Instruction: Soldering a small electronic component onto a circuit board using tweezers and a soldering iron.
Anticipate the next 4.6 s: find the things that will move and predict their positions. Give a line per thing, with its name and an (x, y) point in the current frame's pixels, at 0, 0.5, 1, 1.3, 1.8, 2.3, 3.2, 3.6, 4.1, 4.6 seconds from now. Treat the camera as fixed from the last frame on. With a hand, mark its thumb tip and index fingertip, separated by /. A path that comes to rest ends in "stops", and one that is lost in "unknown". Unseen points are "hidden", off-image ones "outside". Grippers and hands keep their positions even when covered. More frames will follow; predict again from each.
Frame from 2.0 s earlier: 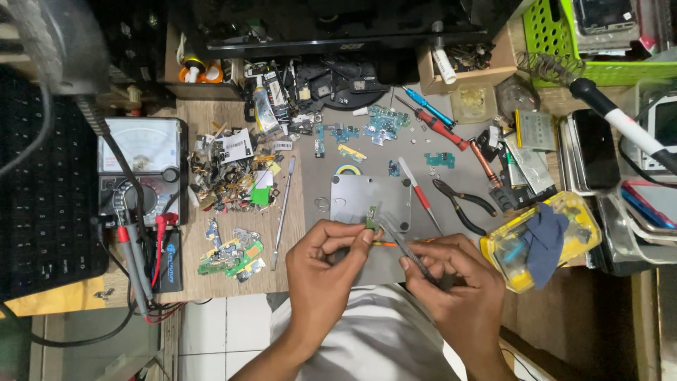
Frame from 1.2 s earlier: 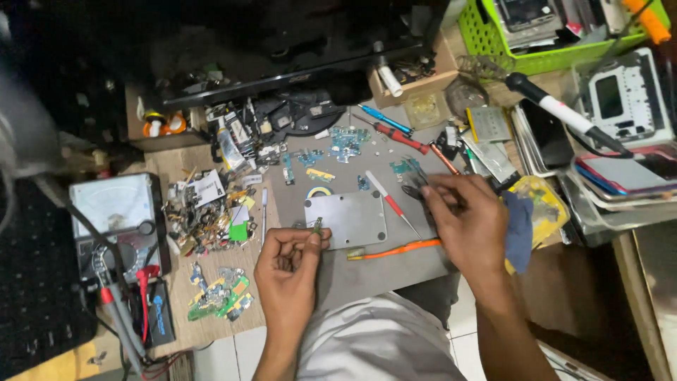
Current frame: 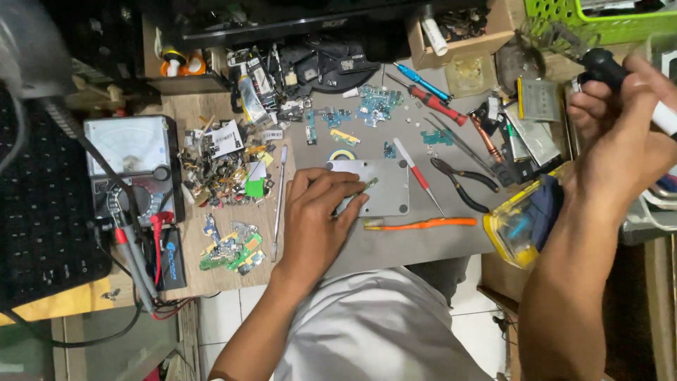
white and black soldering iron: (645, 97) (652, 57) (629, 74) (633, 82) (640, 79) (645, 76) (637, 73) (635, 74) (639, 75) outside
red and white pointed tool: (418, 176) (418, 176) (418, 176) (418, 176) (438, 206) hidden hidden hidden hidden hidden
left hand: (366, 195)/(363, 186) (370, 195)/(370, 183) (365, 196)/(366, 185) (411, 222)/(407, 211) (427, 183)/(423, 193) (497, 86)/(502, 83) (487, 54)/(509, 63) (516, 44)/(514, 64) (499, 45)/(516, 52) (473, 64)/(491, 65)
right hand: (633, 81)/(631, 61) (635, 44)/(634, 38) (616, 59)/(618, 53) (615, 60)/(616, 56) (625, 60)/(625, 48) (626, 59)/(632, 45) (621, 56)/(621, 46) (619, 58)/(618, 45) (619, 57)/(622, 45) outside

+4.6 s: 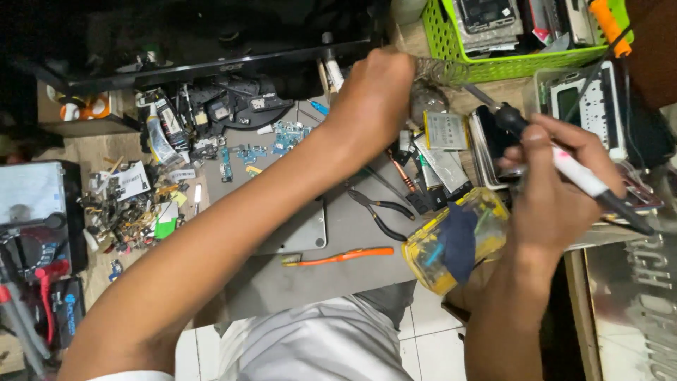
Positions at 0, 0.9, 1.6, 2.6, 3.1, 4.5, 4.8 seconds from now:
white and black soldering iron: (550, 153) (425, 217) (395, 218) (388, 215) (384, 211) stops
left hand: (368, 103)/(383, 103) (263, 223)/(253, 202) (267, 229)/(261, 221) (274, 224)/(269, 212) stops
right hand: (535, 126)/(537, 116) (407, 219)/(406, 204) (374, 215)/(374, 215) (366, 213)/(367, 210) (361, 203)/(362, 206) (356, 207)/(361, 205) (357, 208)/(362, 204)

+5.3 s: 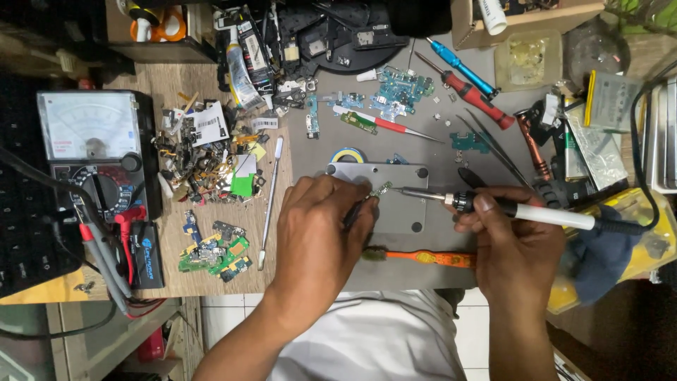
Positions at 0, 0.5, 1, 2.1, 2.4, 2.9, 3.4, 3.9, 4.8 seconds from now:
right hand: (480, 196)/(487, 194) (479, 197)/(486, 192) (477, 200)/(486, 193) (478, 205)/(486, 198) stops

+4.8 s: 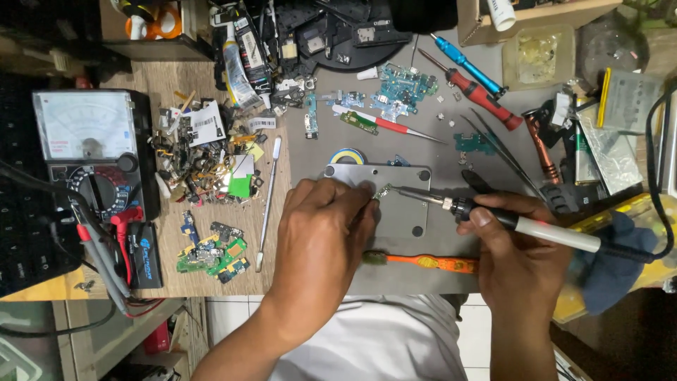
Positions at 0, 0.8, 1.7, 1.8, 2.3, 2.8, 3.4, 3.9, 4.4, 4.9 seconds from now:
white and black soldering iron: (516, 223) (517, 225) (517, 226) (518, 226) (525, 233) stops
left hand: (371, 207)/(374, 190) (371, 207)/(374, 189) (371, 206)/(374, 190) (371, 207)/(374, 191) (371, 207)/(370, 194) (379, 218)/(367, 184) (362, 213)/(379, 172) (366, 210)/(385, 165) (366, 212)/(372, 195) (373, 213)/(376, 200)
right hand: (477, 211)/(488, 204) (479, 214)/(489, 204) (479, 214)/(490, 204) (478, 213)/(491, 204) (484, 223)/(501, 212) (487, 226)/(503, 214) (486, 232)/(497, 220) (484, 231)/(493, 220) (482, 234)/(490, 218) (483, 228)/(496, 214)

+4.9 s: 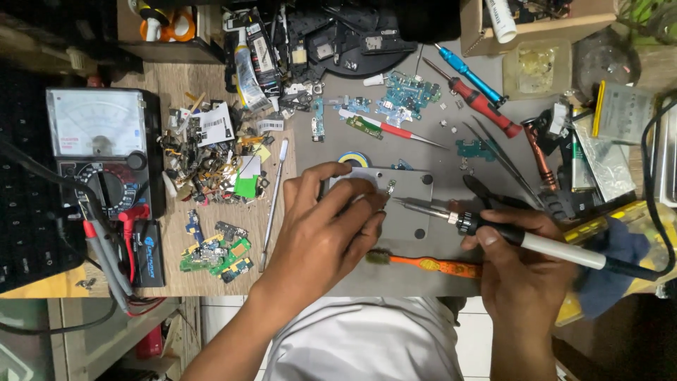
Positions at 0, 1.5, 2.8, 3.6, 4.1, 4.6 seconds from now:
right hand: (485, 232)/(497, 219) (477, 223)/(484, 210) (479, 221)/(486, 212) (478, 227)/(492, 217) (473, 224)/(483, 213) (473, 225)/(486, 212)

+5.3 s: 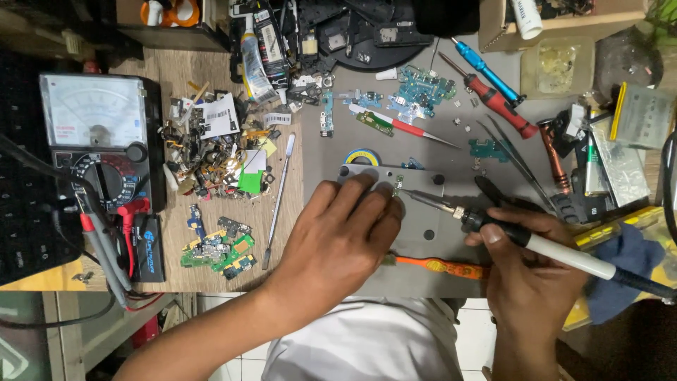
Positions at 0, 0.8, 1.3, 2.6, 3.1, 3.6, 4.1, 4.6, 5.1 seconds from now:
small narrow green circuit board: (398, 187) (397, 187) (397, 187) (407, 198) (395, 191) (390, 187) stops
white and black soldering iron: (529, 241) (530, 241) (528, 240) (560, 247) (550, 251) (529, 254) (527, 254) (518, 249) (515, 242)
left hand: (382, 210)/(386, 211) (380, 210)/(385, 210) (382, 211)/(387, 209) (391, 219)/(395, 212) (383, 209)/(381, 187) (388, 205)/(380, 184) (386, 204)/(377, 186) (393, 202)/(378, 187) (392, 202)/(376, 187)
right hand: (489, 226)/(500, 215) (491, 226)/(501, 215) (489, 225)/(499, 213) (520, 229)/(532, 217) (513, 236)/(523, 223) (491, 237)/(508, 224) (487, 237)/(504, 228) (481, 230)/(492, 221) (478, 222)/(493, 217)

